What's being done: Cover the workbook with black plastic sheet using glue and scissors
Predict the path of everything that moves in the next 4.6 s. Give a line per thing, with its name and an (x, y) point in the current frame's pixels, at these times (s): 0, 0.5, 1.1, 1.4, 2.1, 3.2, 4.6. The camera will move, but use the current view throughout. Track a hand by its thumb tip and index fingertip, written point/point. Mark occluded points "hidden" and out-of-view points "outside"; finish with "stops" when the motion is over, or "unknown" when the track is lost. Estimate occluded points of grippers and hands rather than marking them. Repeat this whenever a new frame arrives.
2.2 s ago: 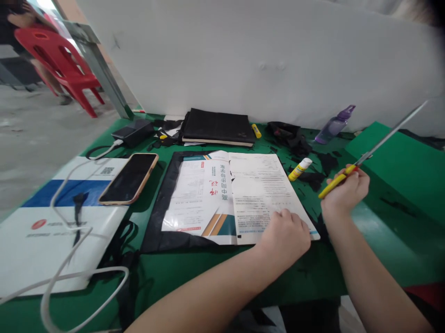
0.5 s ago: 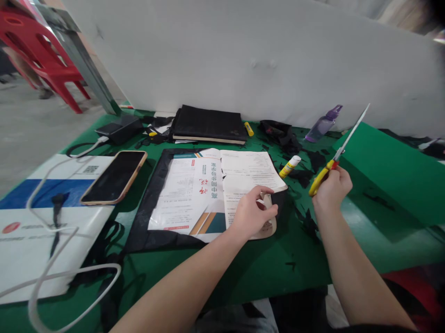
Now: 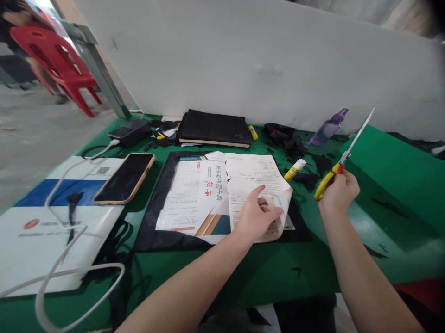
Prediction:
scissors with red and yellow handles: (340, 164) (347, 164) (343, 163) (342, 163) (330, 163) (267, 186) (267, 194)
open workbook with black plastic cover: (227, 198) (223, 194) (219, 195) (222, 194) (222, 193) (222, 193) (214, 197)
left hand: (282, 210)/(267, 188) (227, 191)/(218, 179) (141, 200)/(126, 188) (134, 216)/(112, 198) (206, 263)/(210, 247) (140, 251)/(134, 233) (102, 228)/(114, 213)
right hand: (336, 175)/(335, 171) (340, 176)/(341, 171) (336, 177)/(337, 171) (335, 176)/(337, 171) (326, 175)/(327, 171) (269, 192)/(273, 184) (156, 235)/(164, 210)

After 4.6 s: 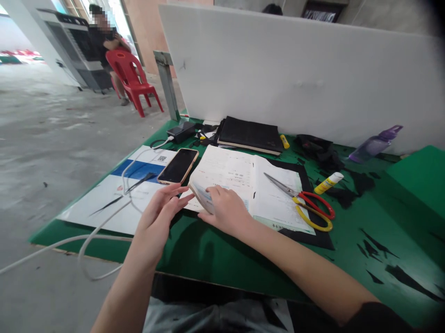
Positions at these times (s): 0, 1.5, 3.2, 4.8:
open workbook with black plastic cover: (250, 191) (251, 190) (252, 192) (232, 192)
left hand: (180, 194)/(183, 187) (236, 247)/(238, 231) (179, 209)/(181, 203) unknown
right hand: (200, 213)/(207, 195) (206, 201)/(212, 205) (199, 218)/(203, 195) (223, 230)/(221, 220)

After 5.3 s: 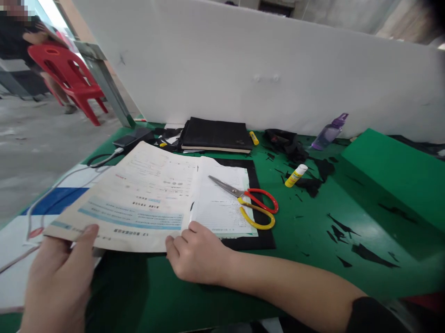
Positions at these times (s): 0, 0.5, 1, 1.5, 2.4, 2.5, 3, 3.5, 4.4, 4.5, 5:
scissors with red and yellow handles: (245, 198) (234, 196) (244, 199) (253, 178) (271, 176) (272, 175) (272, 176) (279, 171) (257, 197) (254, 201) (251, 205)
right hand: (175, 249)/(175, 245) (233, 199)/(231, 193) (248, 207)/(255, 201) (259, 192)/(262, 181) (266, 190)/(271, 177) (267, 190)/(273, 176) (267, 191)/(273, 177) (273, 189)/(277, 174) (259, 212)/(256, 197) (256, 216)/(252, 200) (253, 221)/(248, 205)

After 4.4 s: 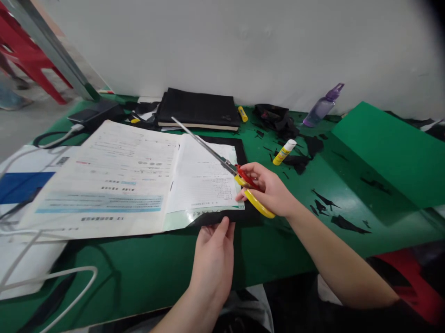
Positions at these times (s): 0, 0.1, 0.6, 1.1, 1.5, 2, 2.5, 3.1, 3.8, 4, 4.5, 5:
scissors with red and yellow handles: (235, 173) (231, 177) (229, 181) (227, 182) (228, 180) (227, 185) (227, 184) (254, 158) (292, 202) (288, 205) (285, 200) (282, 197)
left hand: (230, 216)/(216, 201) (229, 215)/(215, 200) (228, 215)/(219, 204) (229, 214)/(220, 201) (228, 214)/(219, 201) (230, 214)/(219, 200) (231, 216)/(219, 202) (229, 217)/(217, 202) (225, 218)/(213, 203) (223, 217)/(215, 209) (218, 217)/(213, 220) (216, 217)/(215, 217)
right hand: (240, 190)/(238, 175) (238, 194)/(234, 178) (235, 200)/(230, 184) (233, 203)/(229, 186) (235, 202)/(230, 184) (234, 207)/(229, 188) (235, 207)/(228, 189) (251, 184)/(258, 163) (303, 210)/(304, 190) (302, 209)/(298, 191) (298, 204)/(291, 186) (296, 197)/(290, 182)

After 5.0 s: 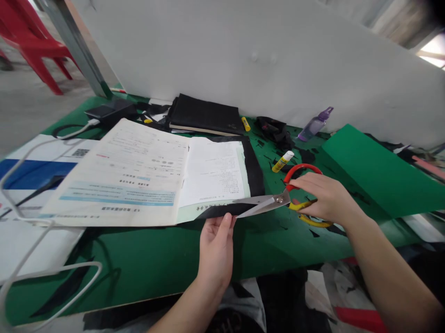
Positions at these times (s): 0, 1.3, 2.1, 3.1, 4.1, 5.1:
left hand: (227, 212)/(225, 213) (228, 213)/(227, 214) (239, 213)/(224, 198) (231, 211)/(229, 209) (230, 210)/(228, 213) (234, 212)/(225, 202)
right hand: (294, 199)/(290, 186) (291, 190)/(282, 181) (291, 200)/(282, 188) (304, 197)/(293, 187) (303, 193)/(294, 184) (299, 190)/(291, 185)

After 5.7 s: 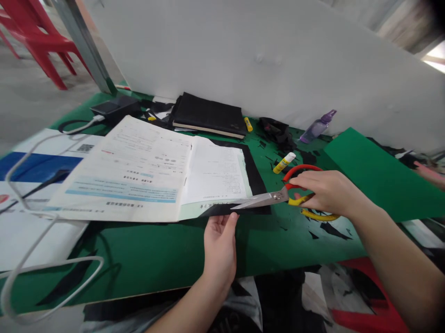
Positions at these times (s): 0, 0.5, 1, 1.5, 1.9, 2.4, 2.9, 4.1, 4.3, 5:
scissors with red and yellow handles: (282, 195) (281, 197) (281, 197) (282, 195) (288, 175) (280, 179) (280, 178) (277, 202) (277, 202) (284, 202)
left hand: (235, 211)/(225, 201) (235, 211)/(226, 202) (235, 211)/(222, 198) (235, 211)/(224, 197) (235, 211)/(222, 197) (225, 210)/(225, 213) (226, 209)/(223, 209) (238, 210)/(228, 203) stops
right hand: (300, 192)/(292, 188) (298, 193)/(290, 189) (296, 195)/(292, 192) (294, 197)/(291, 194) (286, 190)/(290, 177) (284, 196)/(285, 181) (280, 200)/(287, 180) (288, 212)/(284, 193) (289, 212)/(283, 194) (297, 212)/(290, 193)

